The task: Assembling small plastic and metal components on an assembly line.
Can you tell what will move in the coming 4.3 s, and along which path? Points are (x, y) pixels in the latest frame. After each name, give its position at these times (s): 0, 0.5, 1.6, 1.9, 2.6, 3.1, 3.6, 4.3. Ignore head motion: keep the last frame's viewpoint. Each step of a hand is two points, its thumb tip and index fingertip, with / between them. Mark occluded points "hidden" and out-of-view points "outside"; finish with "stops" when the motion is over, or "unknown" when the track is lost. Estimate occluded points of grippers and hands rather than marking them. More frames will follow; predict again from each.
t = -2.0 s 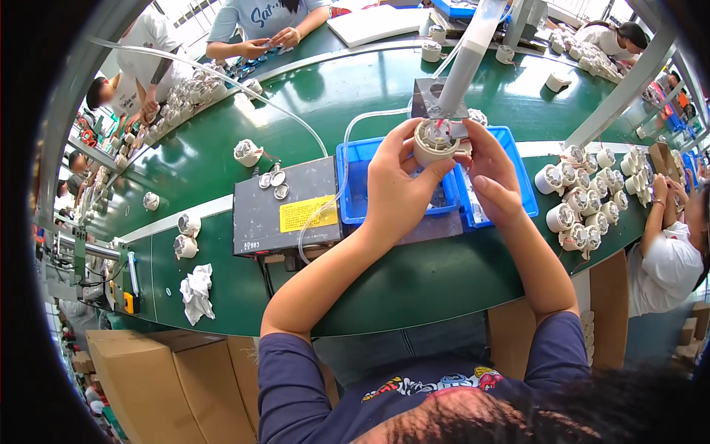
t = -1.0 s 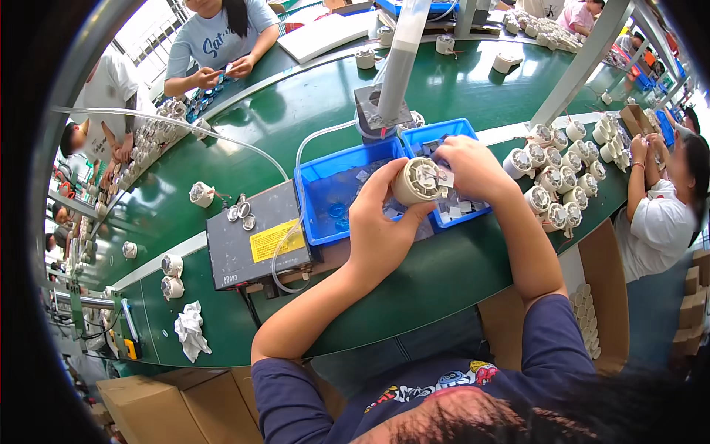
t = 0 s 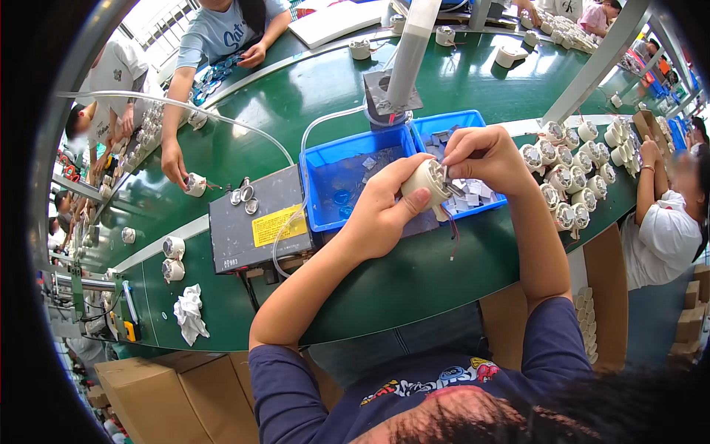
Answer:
white round plastic housing: (427, 182) (432, 180) (405, 155) (388, 144) (412, 159) (482, 81) hidden hidden
left hand: (427, 190)/(429, 161) (434, 198)/(435, 159) (408, 168)/(400, 137) (392, 156)/(378, 124) (422, 179)/(398, 135) (479, 284)/(503, 276) (470, 273)/(494, 260) (465, 275)/(491, 262)
right hand: (448, 176)/(447, 164) (473, 200)/(430, 138) (439, 148)/(424, 118) (438, 170)/(420, 114) (422, 188)/(429, 115) (479, 98)/(482, 68) (351, 141)/(318, 106) (377, 89)/(347, 52)

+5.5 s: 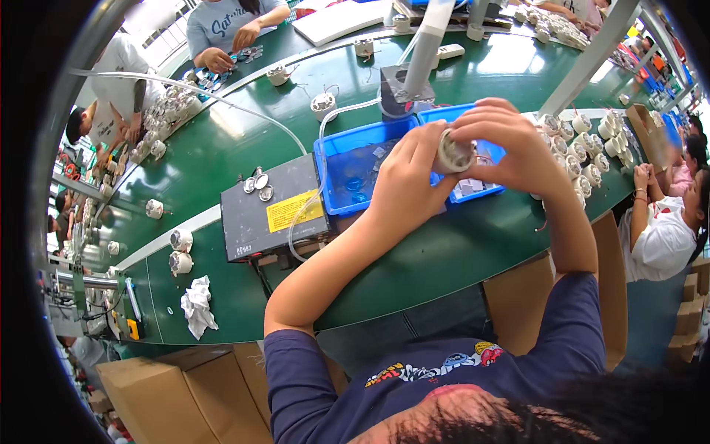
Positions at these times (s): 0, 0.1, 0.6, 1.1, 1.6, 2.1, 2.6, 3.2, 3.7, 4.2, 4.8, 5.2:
white round plastic housing: (454, 151) (437, 145) (426, 161) (404, 127) (400, 126) (384, 126) (428, 168) (436, 160) (443, 165) (443, 167) (436, 157) (441, 162)
left hand: (453, 167)/(450, 127) (441, 161)/(431, 118) (431, 177)/(418, 147) (426, 147)/(392, 109) (420, 144)/(387, 106) (408, 142)/(373, 106) (446, 187)/(415, 148) (445, 185)/(425, 137) (442, 186)/(441, 141) (446, 189)/(443, 145) (445, 181)/(420, 131) (438, 179)/(435, 151)
right hand: (468, 165)/(461, 132) (448, 170)/(442, 136) (437, 150)/(447, 144) (445, 171)/(438, 110) (457, 174)/(432, 111) (468, 151)/(416, 111) (464, 165)/(455, 151) (450, 175)/(448, 171) (469, 150)/(466, 144) (462, 165)/(461, 153) (471, 166)/(450, 125) (462, 166)/(431, 134)

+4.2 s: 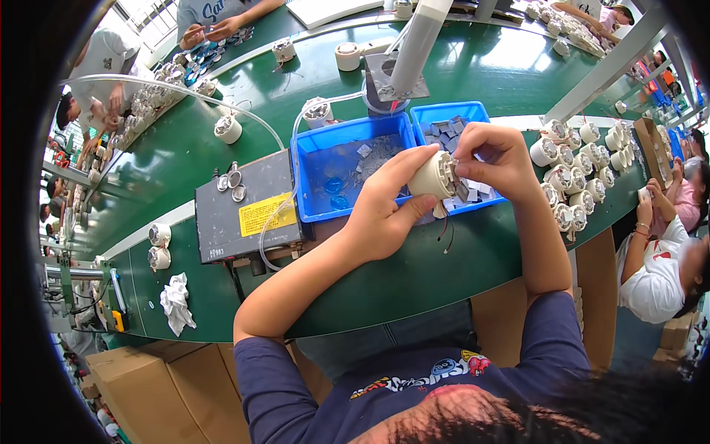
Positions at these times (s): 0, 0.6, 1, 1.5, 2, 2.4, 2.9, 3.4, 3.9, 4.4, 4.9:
white round plastic housing: (433, 175) (425, 164) (432, 170) (438, 177) (392, 138) (393, 131) (427, 121) (458, 74) (349, 102) stops
white round plastic housing: (548, 195) (548, 195) (548, 195) (548, 195) (548, 195) (548, 195) (548, 195) (548, 195) (545, 200) (545, 133) (435, 159)
left hand: (434, 201)/(435, 149) (435, 191)/(409, 133) (426, 188)/(425, 158) (423, 187)/(433, 169) (407, 159)/(372, 133) (409, 155)/(373, 119) (430, 187)/(422, 162) (454, 275)/(464, 268) (454, 272)/(465, 273) (456, 258)/(464, 253) (440, 178)/(424, 135)
right hand: (456, 173)/(456, 159) (466, 179)/(446, 126) (455, 178)/(423, 134) (455, 189)/(419, 143) (455, 173)/(412, 123) (462, 188)/(411, 119) (453, 128)/(458, 93) (470, 76)/(481, 65) (549, 210)/(554, 188) (542, 142)/(546, 112) (454, 164)/(450, 136)

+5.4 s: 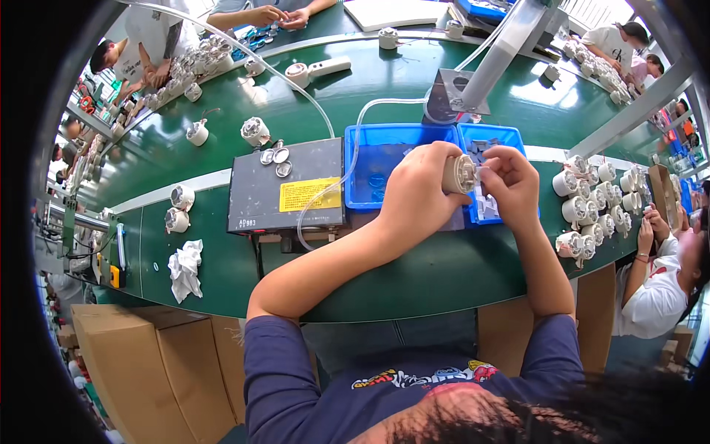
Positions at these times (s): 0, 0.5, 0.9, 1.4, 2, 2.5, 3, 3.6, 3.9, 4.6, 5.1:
white round plastic housing: (458, 174) (443, 137) (448, 130) (430, 132) (462, 170) (478, 180) (479, 177) (482, 192) (488, 182) (481, 182) (469, 151)
small gray square plate: hidden hidden hidden hidden hidden hidden (495, 145) (484, 185) (481, 180) (478, 184) hidden
left hand: (464, 199)/(459, 156) (458, 158)/(429, 117) (458, 152)/(433, 109) (443, 150)/(415, 115) (470, 191)/(452, 149) (477, 205)/(467, 161) (472, 194)/(470, 155) (476, 200)/(477, 171) (469, 191)/(474, 164) (469, 189)/(469, 163) (462, 169)/(451, 133)
right hand: (479, 173)/(481, 167) (476, 133)/(471, 118) (486, 147)/(481, 117) (485, 168)/(458, 121) (489, 162)/(483, 153) (484, 190)/(473, 179) (498, 154)/(500, 147) (483, 200)/(481, 177) (504, 200)/(486, 148) (483, 191)/(482, 181) (499, 141)/(473, 122)

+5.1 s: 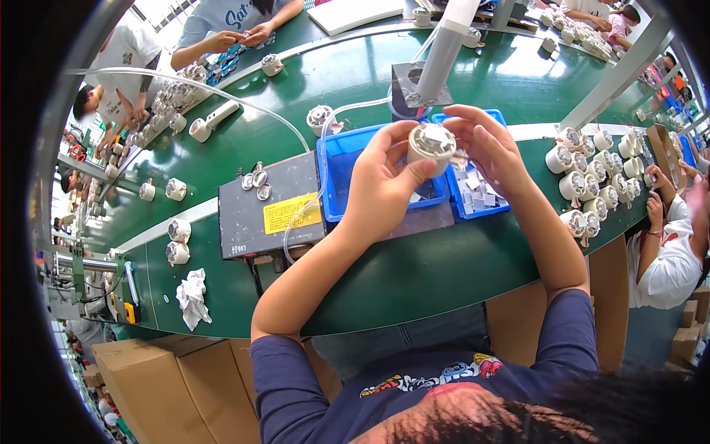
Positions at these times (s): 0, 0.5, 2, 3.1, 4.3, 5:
white round plastic housing: (430, 149) (406, 133) (515, 109) stops
white round plastic housing: hidden hidden hidden (583, 192) (544, 96) (455, 160)
left hand: (437, 164)/(423, 127) (421, 145)/(397, 112) (472, 267)/(488, 265) (465, 258)/(477, 256) (470, 260)/(478, 258) (452, 187)/(428, 130)
right hand: (474, 127)/(445, 110) (479, 151)/(442, 108) (571, 188)/(585, 159) (600, 169)/(610, 163) (536, 97)/(547, 83) (478, 173)/(451, 136)

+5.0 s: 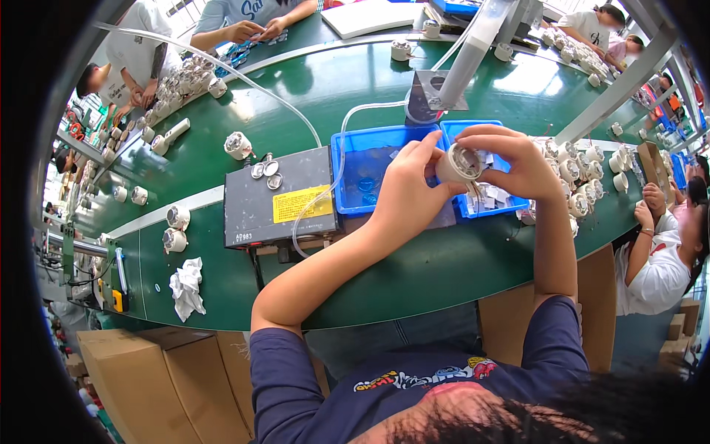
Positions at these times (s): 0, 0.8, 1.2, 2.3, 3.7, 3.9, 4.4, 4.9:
white round plastic housing: (459, 164) (435, 137) (429, 135) (415, 135) (456, 169) stops
left hand: (457, 188)/(438, 134) (445, 157)/(421, 117) (443, 156)/(417, 115) (431, 153)/(402, 116) (454, 189)/(452, 145) stops
right hand: (481, 176)/(460, 141) (464, 164)/(463, 137) (458, 180)/(459, 130) (469, 157)/(460, 118) (471, 160)/(482, 143) (466, 166)/(479, 154) (481, 154)/(474, 144) (471, 171)/(469, 159)

